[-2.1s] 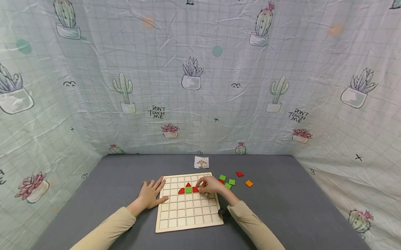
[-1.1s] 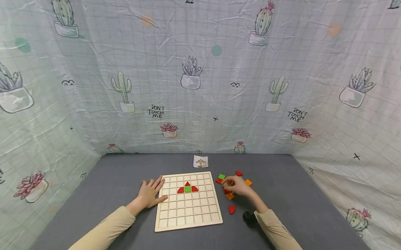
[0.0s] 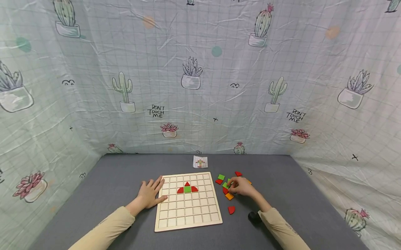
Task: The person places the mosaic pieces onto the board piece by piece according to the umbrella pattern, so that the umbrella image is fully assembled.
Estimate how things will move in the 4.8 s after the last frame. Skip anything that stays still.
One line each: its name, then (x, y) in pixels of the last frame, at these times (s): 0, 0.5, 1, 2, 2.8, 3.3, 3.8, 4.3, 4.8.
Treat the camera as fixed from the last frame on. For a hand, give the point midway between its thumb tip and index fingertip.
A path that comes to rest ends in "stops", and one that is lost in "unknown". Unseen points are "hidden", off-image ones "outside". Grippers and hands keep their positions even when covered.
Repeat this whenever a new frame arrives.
red quarter-circle mosaic piece: (225, 191) (221, 191) (221, 191) (218, 191) (198, 196) (182, 197) (174, 197) stops
right hand: (227, 189) (220, 192) (219, 192) (217, 193) (199, 197) (183, 199) (175, 199) stops

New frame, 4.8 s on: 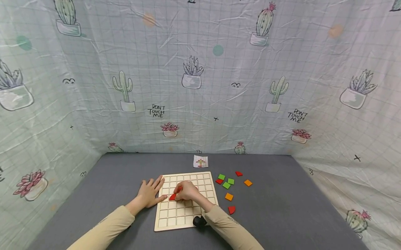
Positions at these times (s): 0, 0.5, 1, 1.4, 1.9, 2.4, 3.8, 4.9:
green square mosaic piece: (231, 181) (231, 181) (231, 181) (231, 181) (231, 181) (231, 181) (232, 181) (211, 188)
right hand: (174, 198) (174, 196) (187, 189) (202, 188) (224, 183) (231, 180) (232, 184) (211, 190)

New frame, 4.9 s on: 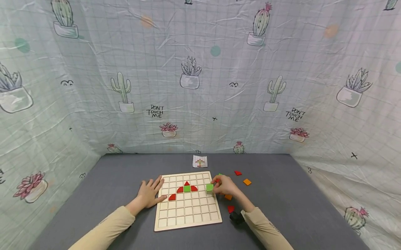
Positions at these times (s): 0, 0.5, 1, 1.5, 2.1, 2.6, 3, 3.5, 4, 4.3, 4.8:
green square mosaic piece: (210, 187) (197, 192) (187, 197) (181, 197) stops
right hand: (211, 189) (198, 194) (188, 198) (182, 198) (182, 198) (181, 197) (185, 196) (199, 195) (221, 195) (227, 194) (229, 197)

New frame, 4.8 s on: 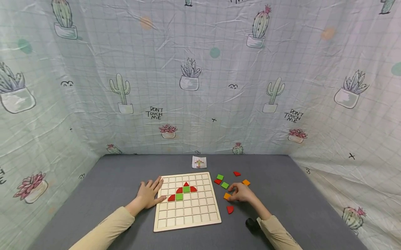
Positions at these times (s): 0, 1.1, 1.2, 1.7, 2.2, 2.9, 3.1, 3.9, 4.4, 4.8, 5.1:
orange square mosaic piece: (227, 197) (229, 194) (229, 194) (228, 193) (219, 194) (203, 195) (198, 196) (189, 196) stops
right hand: (228, 197) (231, 197) (231, 197) (229, 195) (220, 196) (204, 197) (199, 198) (190, 198) stops

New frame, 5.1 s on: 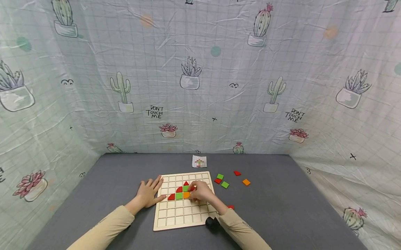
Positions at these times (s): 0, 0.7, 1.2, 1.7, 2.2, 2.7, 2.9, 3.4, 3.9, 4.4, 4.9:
orange square mosaic piece: (246, 183) (246, 183) (246, 183) (246, 183) (246, 183) (247, 183) (247, 183) (244, 183) (244, 182) (243, 183) (233, 186)
right hand: (188, 196) (192, 192) (208, 194) (229, 190) (241, 186) (246, 186) (246, 185) (245, 185) (245, 185) (244, 186) (233, 188)

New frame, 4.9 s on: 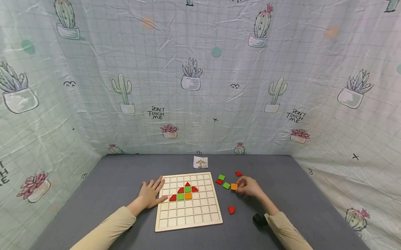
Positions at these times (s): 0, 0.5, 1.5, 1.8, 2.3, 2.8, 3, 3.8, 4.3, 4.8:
orange square mosaic piece: (234, 187) (221, 192) (200, 196) (197, 195) stops
right hand: (235, 189) (223, 194) (201, 198) (198, 197) (197, 196) (197, 196) (197, 196) (197, 197) (197, 197) (199, 193)

